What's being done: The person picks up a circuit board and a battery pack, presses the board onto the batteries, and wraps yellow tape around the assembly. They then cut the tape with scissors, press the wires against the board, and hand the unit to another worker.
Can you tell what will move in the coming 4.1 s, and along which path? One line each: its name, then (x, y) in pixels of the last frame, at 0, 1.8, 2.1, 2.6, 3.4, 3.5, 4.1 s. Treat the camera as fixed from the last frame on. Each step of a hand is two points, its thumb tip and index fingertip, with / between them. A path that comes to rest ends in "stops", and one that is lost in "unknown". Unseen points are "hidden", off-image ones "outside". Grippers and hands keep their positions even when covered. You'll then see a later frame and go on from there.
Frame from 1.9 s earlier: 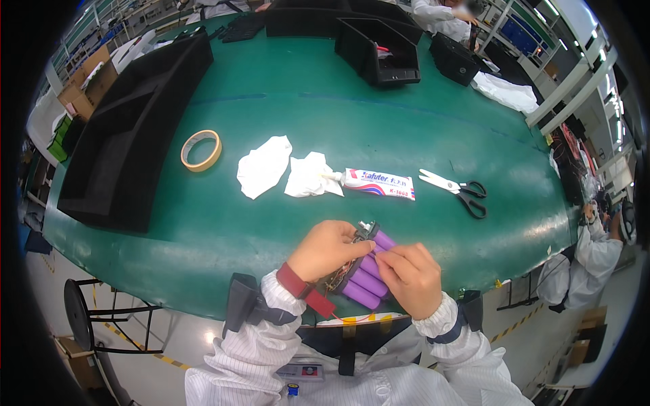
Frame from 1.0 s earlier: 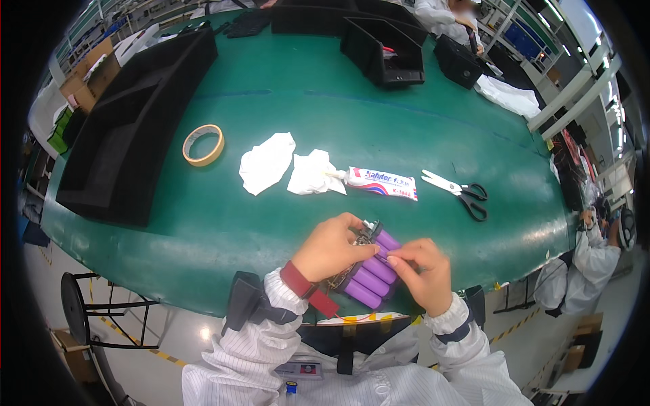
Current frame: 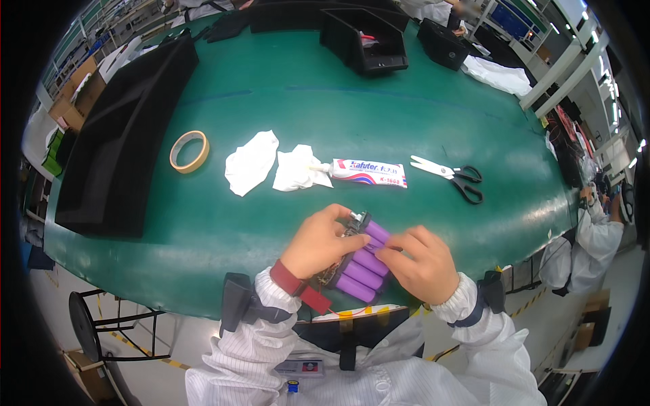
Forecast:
purple battery pack with circuit board: (359, 259) (352, 256) (354, 255) (357, 258) (373, 270) stops
strip of yellow tape: hidden (432, 301) (433, 303) (461, 271) (402, 263) (398, 261) (390, 262)
left hand: (365, 239)/(351, 221) (356, 236)/(346, 216) (353, 236)/(345, 216) (357, 239)/(346, 218) (373, 262)/(361, 234) stops
right hand: (391, 263)/(384, 253) (439, 315)/(446, 297) (437, 306)/(442, 296) (463, 271)/(460, 274) (404, 269)/(396, 256) (400, 268)/(392, 255) (397, 268)/(387, 254)

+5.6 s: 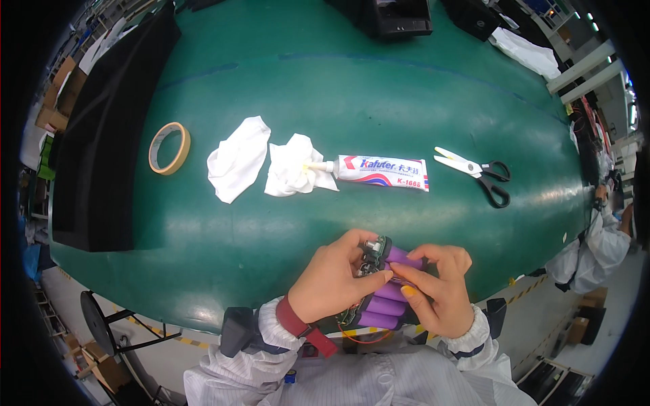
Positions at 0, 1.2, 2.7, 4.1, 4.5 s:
right hand: (406, 289)/(396, 272) (408, 305)/(400, 289) (404, 289)/(404, 281) (399, 283)/(405, 280) (393, 279)/(402, 276)

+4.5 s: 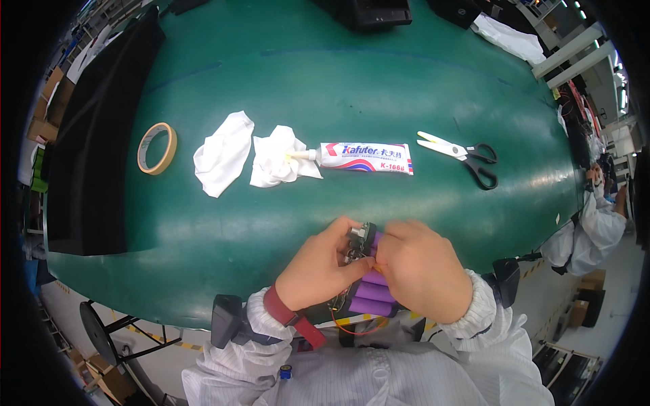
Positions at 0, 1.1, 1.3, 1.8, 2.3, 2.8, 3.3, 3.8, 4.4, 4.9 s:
left hand: (374, 259)/(364, 234) (373, 262)/(363, 234) (373, 260)/(362, 234) (375, 259)/(363, 235) (373, 263)/(363, 235) (375, 260)/(363, 232) (373, 260)/(361, 232) (367, 262)/(344, 223) (351, 247)/(344, 220) (360, 252)/(364, 249)
right hand: (382, 265)/(391, 261) (389, 275)/(389, 267) (391, 276)/(390, 268) (386, 283)/(390, 269) (387, 284)/(386, 273) (382, 285)/(391, 284) (390, 288)/(397, 273) (393, 271)/(394, 262) (387, 256)/(384, 252) (387, 253)/(381, 250)

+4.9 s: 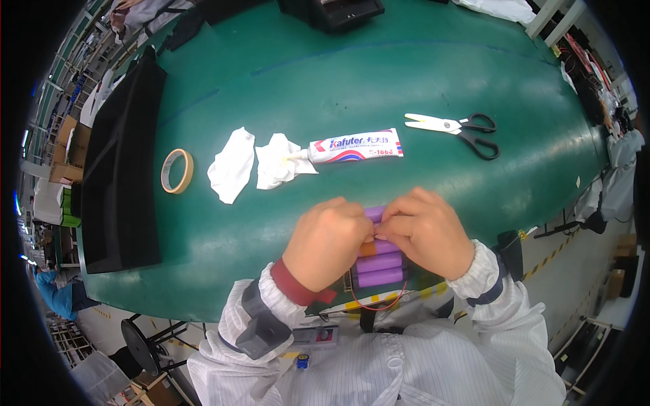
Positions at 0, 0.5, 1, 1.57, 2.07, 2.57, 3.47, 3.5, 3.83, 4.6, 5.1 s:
left hand: (362, 237)/(365, 234) (360, 236)/(365, 232) (362, 238)/(360, 240) (364, 234)/(361, 235) (359, 240)/(363, 237) (358, 240)/(363, 237) (355, 259)/(360, 250) (356, 260)/(361, 251) (358, 264)/(360, 259) (344, 276)/(342, 267) (339, 309)/(334, 303)
right hand: (389, 236)/(383, 233) (402, 246)/(389, 234) (399, 248)/(390, 237) (387, 256)/(380, 250) (385, 259)/(381, 255) (383, 260)/(378, 255) (382, 270)/(378, 260) (385, 268)/(381, 257) (382, 264)/(378, 258) (388, 250)/(386, 243) (371, 258)/(362, 221)

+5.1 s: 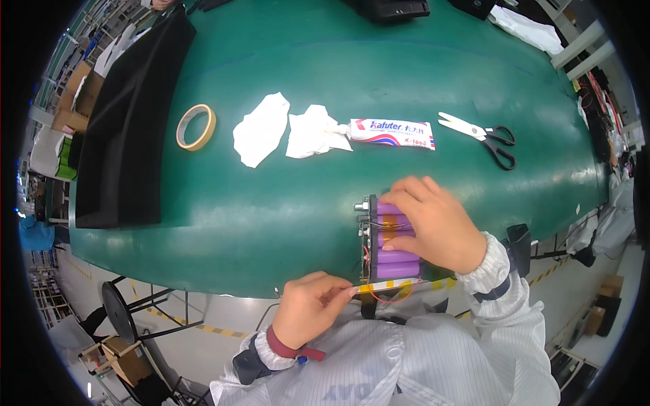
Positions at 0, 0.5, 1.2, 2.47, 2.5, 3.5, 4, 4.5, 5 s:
purple battery pack with circuit board: (392, 240) (395, 236) (417, 209) (419, 191) (419, 191) (385, 217) (390, 218) stops
left hand: (350, 291)/(345, 285) (386, 277)/(360, 244) (372, 205)/(402, 178) (431, 264)/(425, 213) (431, 263)/(425, 213) (361, 240)/(360, 210) (358, 251)/(354, 215) (358, 239)/(355, 218) (360, 243)/(365, 217)
right hand: (391, 242)/(388, 204) (398, 227)/(389, 194) (419, 227)/(427, 204) (431, 225)/(430, 207) (430, 226)/(429, 207) (390, 270)/(386, 240) (381, 254)/(384, 246) (391, 223)/(395, 217) (389, 221)/(394, 219)

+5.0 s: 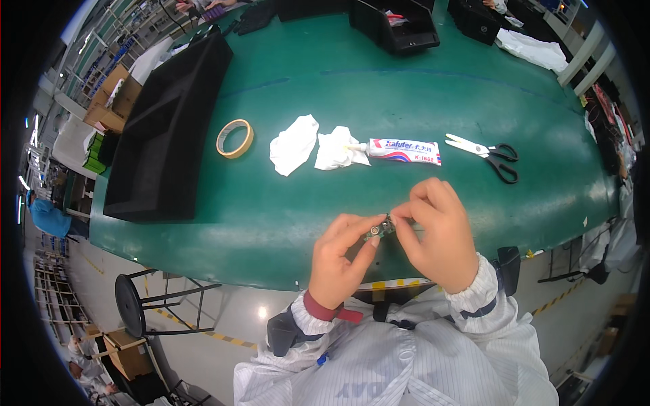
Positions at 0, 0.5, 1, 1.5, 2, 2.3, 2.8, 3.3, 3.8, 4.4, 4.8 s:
right hand: (400, 221)/(403, 218) (399, 237)/(401, 232) (398, 239)/(399, 232) (401, 241)/(396, 232) (398, 238)/(392, 228) (394, 239)/(392, 229) (406, 237)/(410, 225) (397, 236)/(409, 209) (402, 236)/(410, 210) (412, 245)/(415, 240) (399, 244)/(404, 239)

